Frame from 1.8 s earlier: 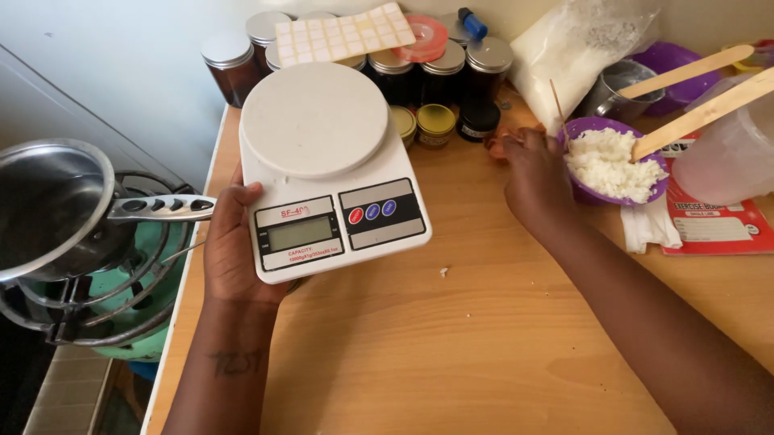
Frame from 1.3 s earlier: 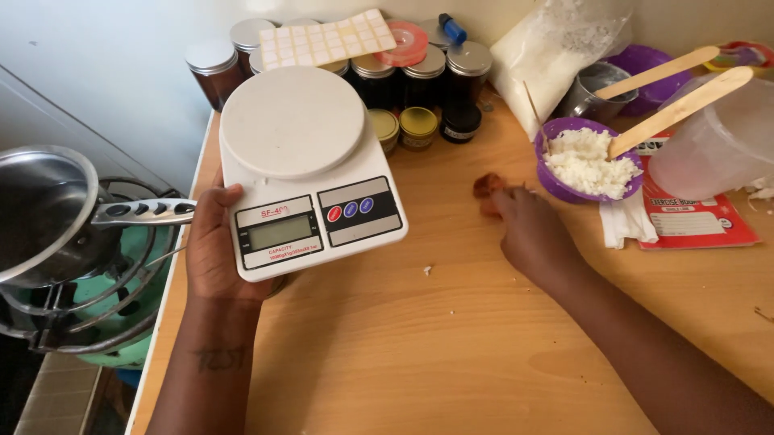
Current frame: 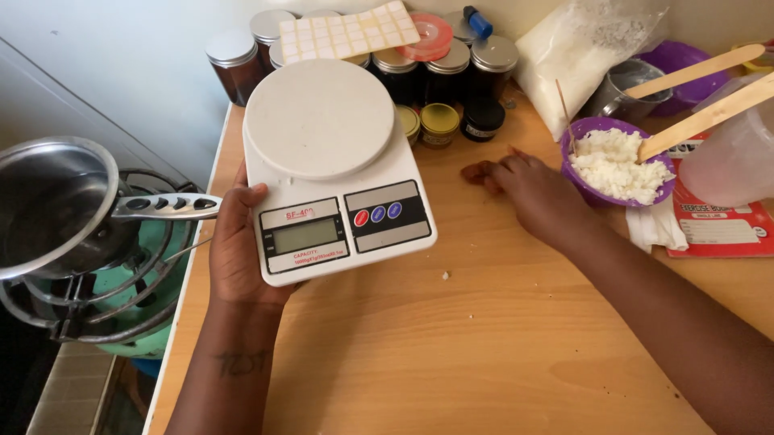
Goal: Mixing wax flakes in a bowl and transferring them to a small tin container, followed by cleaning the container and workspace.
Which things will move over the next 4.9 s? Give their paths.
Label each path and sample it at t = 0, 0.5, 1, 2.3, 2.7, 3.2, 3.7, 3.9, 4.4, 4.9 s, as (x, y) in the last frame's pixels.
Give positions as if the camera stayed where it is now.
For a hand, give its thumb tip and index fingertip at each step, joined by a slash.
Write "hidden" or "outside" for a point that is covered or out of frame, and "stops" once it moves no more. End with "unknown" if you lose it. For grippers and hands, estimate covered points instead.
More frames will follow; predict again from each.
white digital kitchen scale: (335, 173) (333, 170) (333, 170) (330, 172) (326, 168) (326, 170) (320, 169) (322, 167) (324, 169) (357, 181)
orange cloth rag: (481, 174) (522, 223) (456, 177) (490, 257) (483, 167) (413, 265) (510, 185) (477, 172) (409, 254) (533, 210)
left hand: (267, 187)/(258, 139) (263, 186)/(256, 136) (264, 187)/(255, 138) (256, 187)/(251, 134) (254, 186)/(248, 135) (252, 186)/(245, 136) (254, 196)/(246, 143) (255, 195)/(247, 145) (249, 179)/(241, 124) (285, 197)/(275, 149)
right hand: (512, 189)/(489, 177) (541, 256)/(523, 246) (473, 194)/(451, 187) (510, 246)/(482, 232) (478, 191)/(492, 173) (411, 267)/(427, 275) (486, 215)/(490, 209) (445, 201)/(448, 196) (401, 235)/(394, 238) (544, 246)/(530, 224)

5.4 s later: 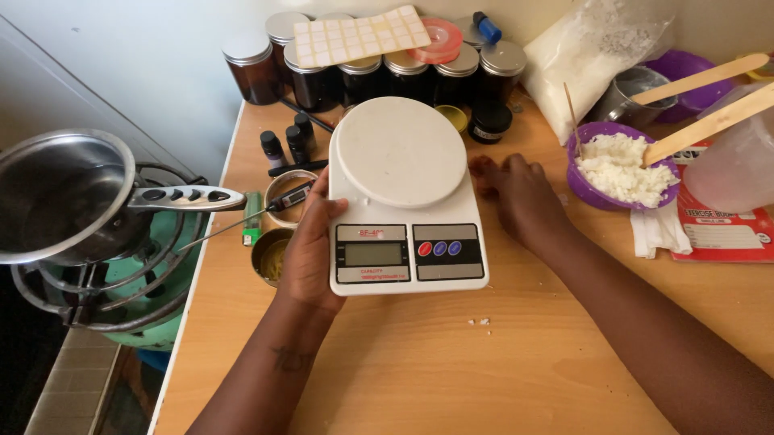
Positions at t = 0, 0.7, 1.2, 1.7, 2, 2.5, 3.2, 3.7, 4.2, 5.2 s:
white digital kitchen scale: (405, 199) (403, 200) (394, 198) (423, 217) (459, 220) (506, 204) (533, 197) stops
orange cloth rag: (486, 176) (508, 180) (490, 223) (494, 204) (537, 235) (564, 283) (495, 279) (498, 299) (404, 291) (361, 261)
small open gold tin: (271, 256) (271, 256) (271, 256) (271, 256) (271, 256) (271, 256) (271, 256) (271, 256) (271, 256) (290, 263)
left hand: (344, 205)/(333, 162) (345, 206)/(334, 164) (337, 198)/(323, 155) (371, 218)/(362, 178) (408, 215)/(401, 185) (456, 200)/(450, 176) (488, 196)/(494, 191) (506, 185)/(498, 178) (432, 131)/(446, 103) (296, 300)/(302, 230)
right hand: (493, 191)/(477, 167) (526, 202)/(510, 191) (515, 230)/(488, 218) (518, 209)/(495, 207) (570, 239)/(540, 239) (611, 289)/(556, 289) (502, 309)/(476, 271) (497, 351)/(472, 310) (403, 283)/(388, 282) (389, 262)/(363, 261)

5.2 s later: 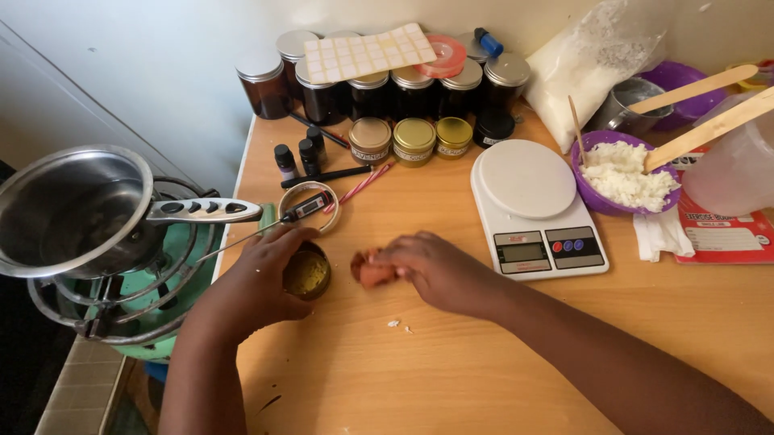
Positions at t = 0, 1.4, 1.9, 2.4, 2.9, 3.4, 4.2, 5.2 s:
orange cloth rag: (374, 268) (458, 217) (377, 335) (458, 233) (450, 230) (462, 241) (444, 256) (438, 272)
small open gold tin: (305, 272) (417, 189) stops
left hand: (312, 307)/(316, 239) (416, 302)/(439, 218) (376, 221)/(391, 193) (476, 341)/(469, 237) (458, 320)/(461, 230) (463, 334)/(451, 319) (430, 254)/(418, 230) (391, 243)/(395, 239)
right hand: (401, 269)/(376, 268) (463, 220)/(464, 188) (407, 305)/(374, 303) (466, 239)/(451, 212) (461, 253)/(455, 224) (472, 241)/(450, 217) (461, 243)/(434, 238) (480, 235)/(464, 225)

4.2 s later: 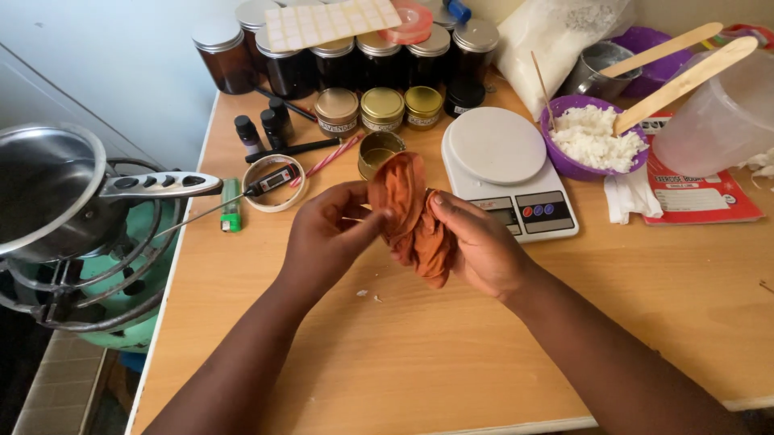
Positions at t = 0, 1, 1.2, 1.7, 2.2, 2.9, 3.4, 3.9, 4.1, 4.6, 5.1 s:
orange cloth rag: (411, 217) (407, 236) (410, 232) (415, 226) (386, 216) (441, 210) (507, 207) (422, 217) (426, 226) (441, 218) (405, 207)
left hand: (396, 216)/(384, 193) (361, 211)/(365, 207) (362, 222)/(359, 212) (386, 217)/(373, 207) (340, 195)/(335, 195) (464, 219)/(433, 155) (432, 232)/(462, 215) (407, 174)/(426, 163) (425, 207)/(428, 173) (375, 196)/(371, 164) (372, 193)/(389, 196)
right hand: (426, 202)/(400, 200) (446, 193)/(429, 184) (449, 192)/(431, 183) (455, 208)/(431, 171) (437, 243)/(419, 196) (521, 170)/(522, 152) (568, 92)/(537, 90) (500, 244)/(488, 263) (439, 242)/(432, 174) (483, 181)/(480, 162) (400, 294)/(426, 253)

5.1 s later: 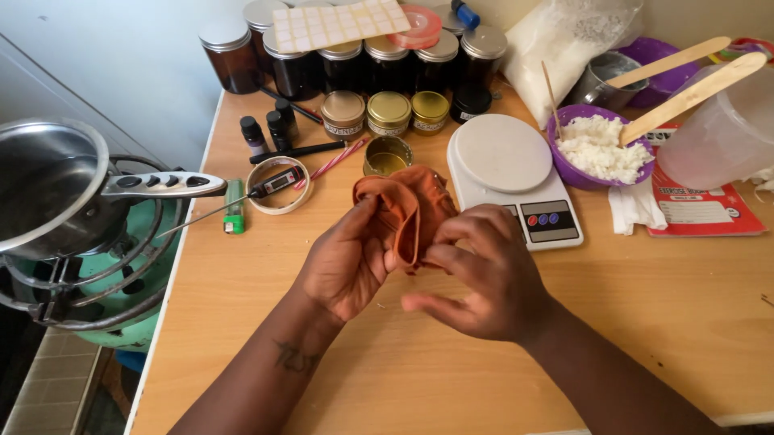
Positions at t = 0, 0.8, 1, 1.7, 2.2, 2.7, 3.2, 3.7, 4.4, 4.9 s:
orange cloth rag: (409, 215) (505, 172) (501, 176) (458, 199) (468, 185) (482, 170) (485, 145) (451, 238) (422, 228) (423, 238)
left hand: (375, 199)/(392, 203) (403, 225)/(390, 199) (447, 249)/(428, 189) (448, 251)/(413, 185) (436, 301)/(467, 304) (427, 229)/(413, 221) (358, 204)/(348, 202) (358, 183)/(440, 223) (393, 237)/(436, 221) (359, 193)/(439, 226)
right hand: (402, 304)/(429, 263) (543, 73)/(544, 61) (519, 82)/(521, 73) (460, 112)/(464, 115) (497, 66)/(497, 66) (527, 41)/(520, 44) outside/(574, 13) (433, 172)/(420, 158) (437, 155)/(438, 138) (427, 239)/(409, 201)

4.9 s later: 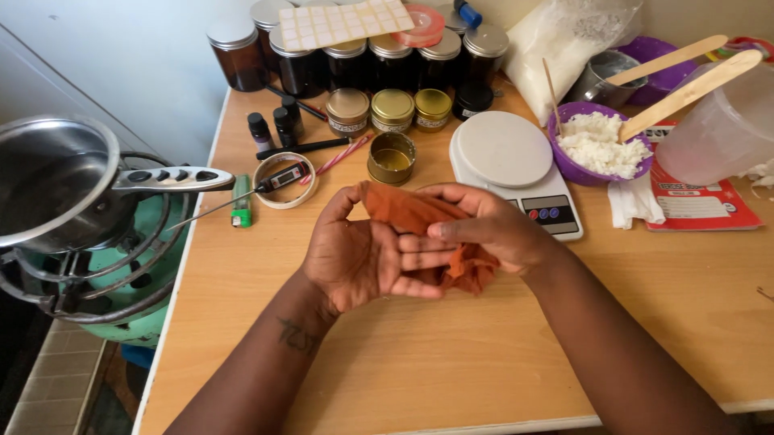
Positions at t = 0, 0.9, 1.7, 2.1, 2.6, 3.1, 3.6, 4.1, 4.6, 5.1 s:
orange cloth rag: (429, 230) (368, 220) (361, 224) (265, 240) (249, 310) (425, 264) (351, 222) (293, 308) (374, 293) (378, 229)
left hand: (367, 186)/(445, 218) (194, 167)/(214, 160) (150, 166)/(180, 160) (158, 168)/(190, 162) (162, 167)/(194, 164) (180, 171)/(210, 166) (172, 169)/(204, 165) (151, 168)/(186, 164) (176, 175)/(204, 169) (351, 196)/(352, 197)
right hand: (433, 231)/(415, 195) (386, 239)/(359, 212) (383, 217)/(362, 222) (282, 255)/(247, 259) (269, 292)/(252, 308) (420, 238)/(419, 262) (360, 206)/(348, 207) (253, 407)/(255, 418) (370, 272)/(363, 290) (380, 209)/(352, 179)

